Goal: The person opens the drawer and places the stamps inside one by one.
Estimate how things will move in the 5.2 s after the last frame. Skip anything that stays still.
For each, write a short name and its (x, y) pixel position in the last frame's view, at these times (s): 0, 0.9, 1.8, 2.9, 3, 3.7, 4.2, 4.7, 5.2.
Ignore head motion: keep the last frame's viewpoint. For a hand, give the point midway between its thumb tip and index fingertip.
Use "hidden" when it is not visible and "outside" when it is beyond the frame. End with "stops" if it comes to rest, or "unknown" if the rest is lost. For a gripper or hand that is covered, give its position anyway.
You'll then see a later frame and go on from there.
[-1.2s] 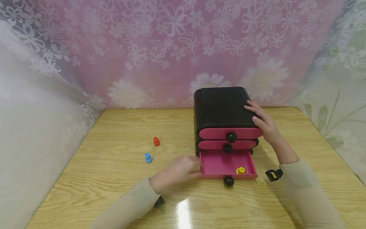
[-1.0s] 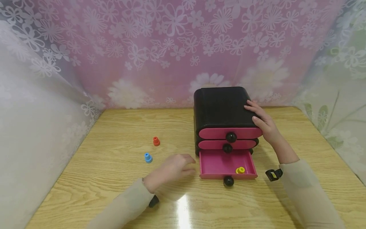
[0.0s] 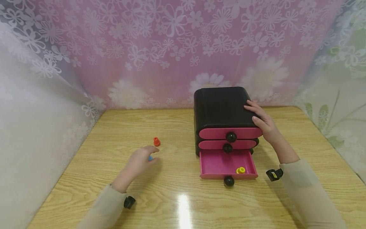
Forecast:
blue stamp: (150, 158) (149, 158) (156, 157) (202, 156) (206, 155) (225, 161) (227, 163) (226, 167) (226, 169)
left hand: (163, 155) (154, 155) (161, 155) (207, 153) (212, 153) (230, 159) (232, 163) (231, 166) (229, 169)

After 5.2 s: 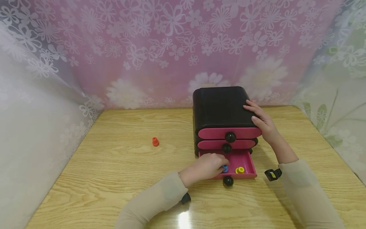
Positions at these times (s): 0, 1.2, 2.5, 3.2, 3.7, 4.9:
red stamp: (155, 141) (155, 141) (155, 142) (176, 149) (206, 160) hidden
left hand: (228, 169) (204, 157) (160, 142) (181, 149) (209, 159) (229, 172)

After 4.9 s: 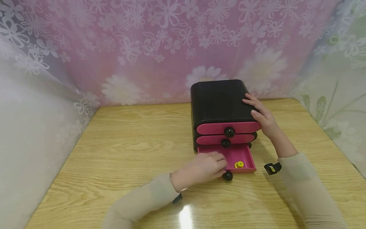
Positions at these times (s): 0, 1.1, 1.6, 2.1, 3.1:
pink drawer with black knob: (227, 160) (226, 160) (226, 156) (225, 152) (225, 149)
left hand: (228, 168) (232, 179) (231, 171) (230, 162) (231, 161)

